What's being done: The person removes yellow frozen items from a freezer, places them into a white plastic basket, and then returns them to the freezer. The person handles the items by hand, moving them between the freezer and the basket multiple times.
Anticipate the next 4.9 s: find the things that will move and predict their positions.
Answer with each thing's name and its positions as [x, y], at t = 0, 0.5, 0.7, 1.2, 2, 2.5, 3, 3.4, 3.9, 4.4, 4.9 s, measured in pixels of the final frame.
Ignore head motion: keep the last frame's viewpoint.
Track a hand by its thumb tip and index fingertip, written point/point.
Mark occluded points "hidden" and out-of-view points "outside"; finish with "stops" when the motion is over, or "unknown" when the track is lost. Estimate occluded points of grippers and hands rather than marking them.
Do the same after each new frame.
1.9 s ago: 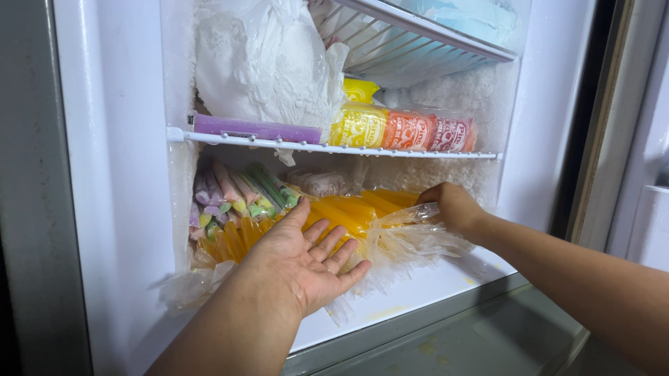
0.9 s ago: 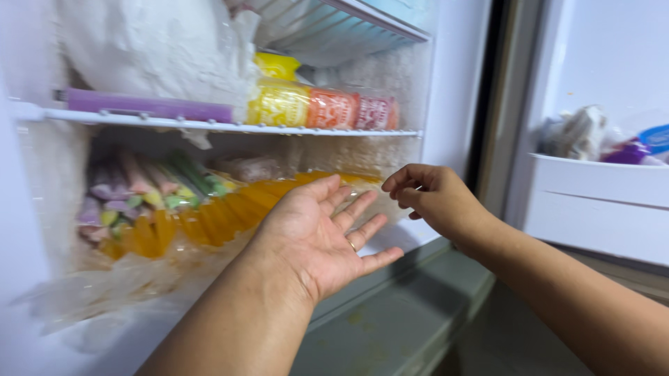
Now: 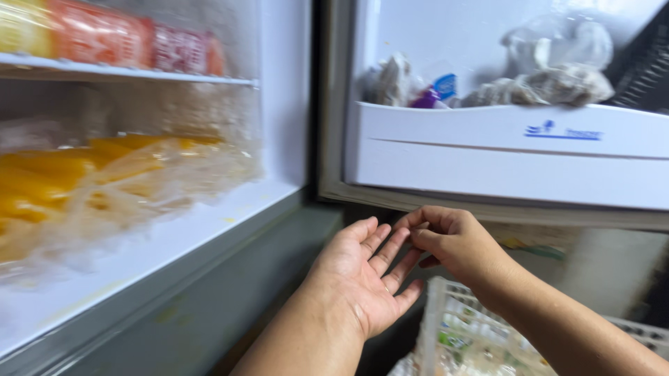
yellow ice pop: hidden hidden hidden hidden hidden outside [495, 366] outside outside outside outside
left hand: [371, 223]/[391, 223] [441, 273]/[460, 280] [450, 296]/[468, 303] [473, 319]/[494, 327] [479, 329]/[495, 340] [480, 334]/[496, 344] [476, 341]/[512, 365] [493, 354]/[501, 355] [492, 362]/[501, 364] [483, 355]/[511, 365] [494, 357]/[502, 360]
right hand: [412, 235]/[399, 235] [488, 297]/[482, 301] [507, 338]/[502, 340] outside outside outside outside/[530, 372] outside outside outside outside

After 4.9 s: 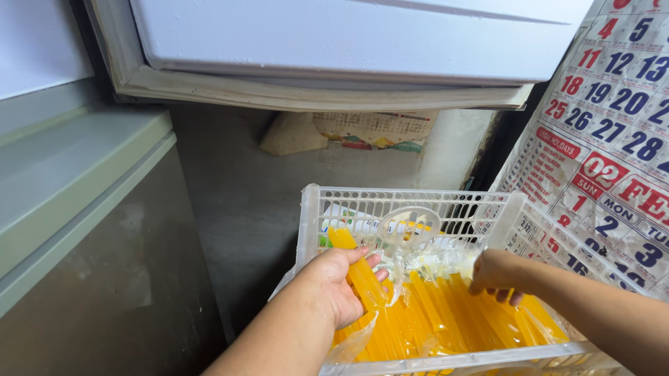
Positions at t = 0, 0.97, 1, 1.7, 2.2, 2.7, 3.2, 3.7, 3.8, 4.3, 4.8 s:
yellow ice pop: hidden hidden hidden [475, 314] [423, 237] [373, 263] [372, 265] [373, 265] [374, 266] [368, 264] hidden
yellow ice pop: hidden hidden hidden hidden hidden hidden hidden [447, 298] [448, 294] [391, 214] [365, 247]
left hand: [363, 248]/[370, 249] [344, 218]/[384, 239] [344, 217]/[387, 239] [369, 230]/[374, 229] [362, 225]/[378, 228] [369, 224]/[380, 231] [370, 233]/[373, 234] [369, 232]/[376, 233] [368, 232]/[375, 233] [356, 232]/[367, 234] [359, 229]/[369, 231]
right hand: [472, 293]/[481, 289] [386, 270]/[376, 252] [384, 276]/[372, 258] [465, 307]/[481, 301] [420, 238]/[423, 239] [377, 242]/[378, 246] [437, 283]/[444, 280] [435, 286]/[442, 278] [437, 274]/[444, 271] [429, 203]/[428, 204] [407, 242]/[398, 235]

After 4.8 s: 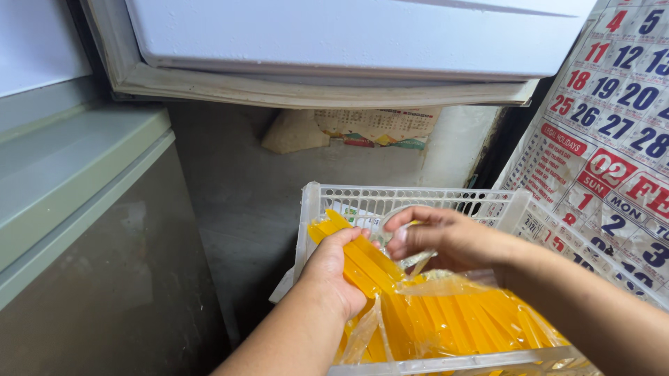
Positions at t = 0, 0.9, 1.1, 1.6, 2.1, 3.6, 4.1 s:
yellow ice pop: hidden [423, 290] [435, 261] [372, 210] [359, 241] hidden hidden
yellow ice pop: hidden hidden hidden hidden hidden [415, 275] [363, 225]
left hand: [359, 227]/[369, 230] [357, 230]/[364, 232] [356, 230]/[364, 232] [336, 206]/[359, 226] [356, 222]/[362, 226] [355, 227]/[361, 231] [320, 200]/[362, 220]
right hand: [407, 241]/[398, 234] [431, 279]/[437, 277] [434, 227]/[434, 235] [410, 205]/[410, 204] [425, 191]/[412, 215] [425, 279]/[415, 266] [370, 233]/[369, 231]

